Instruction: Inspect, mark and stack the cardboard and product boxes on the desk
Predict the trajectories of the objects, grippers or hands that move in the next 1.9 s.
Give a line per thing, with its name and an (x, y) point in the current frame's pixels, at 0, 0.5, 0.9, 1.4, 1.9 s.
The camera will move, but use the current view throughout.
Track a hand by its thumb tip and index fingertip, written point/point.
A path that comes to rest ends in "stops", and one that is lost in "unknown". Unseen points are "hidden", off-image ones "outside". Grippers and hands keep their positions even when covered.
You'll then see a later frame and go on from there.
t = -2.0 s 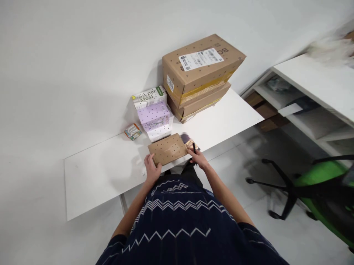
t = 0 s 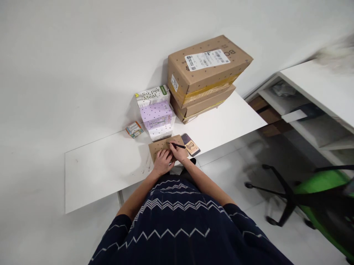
black marker pen: (179, 146) (203, 139) hidden hidden hidden
right hand: (171, 144)/(168, 144) (193, 141)/(192, 144) (184, 157)/(184, 154) (186, 149)/(191, 141) unknown

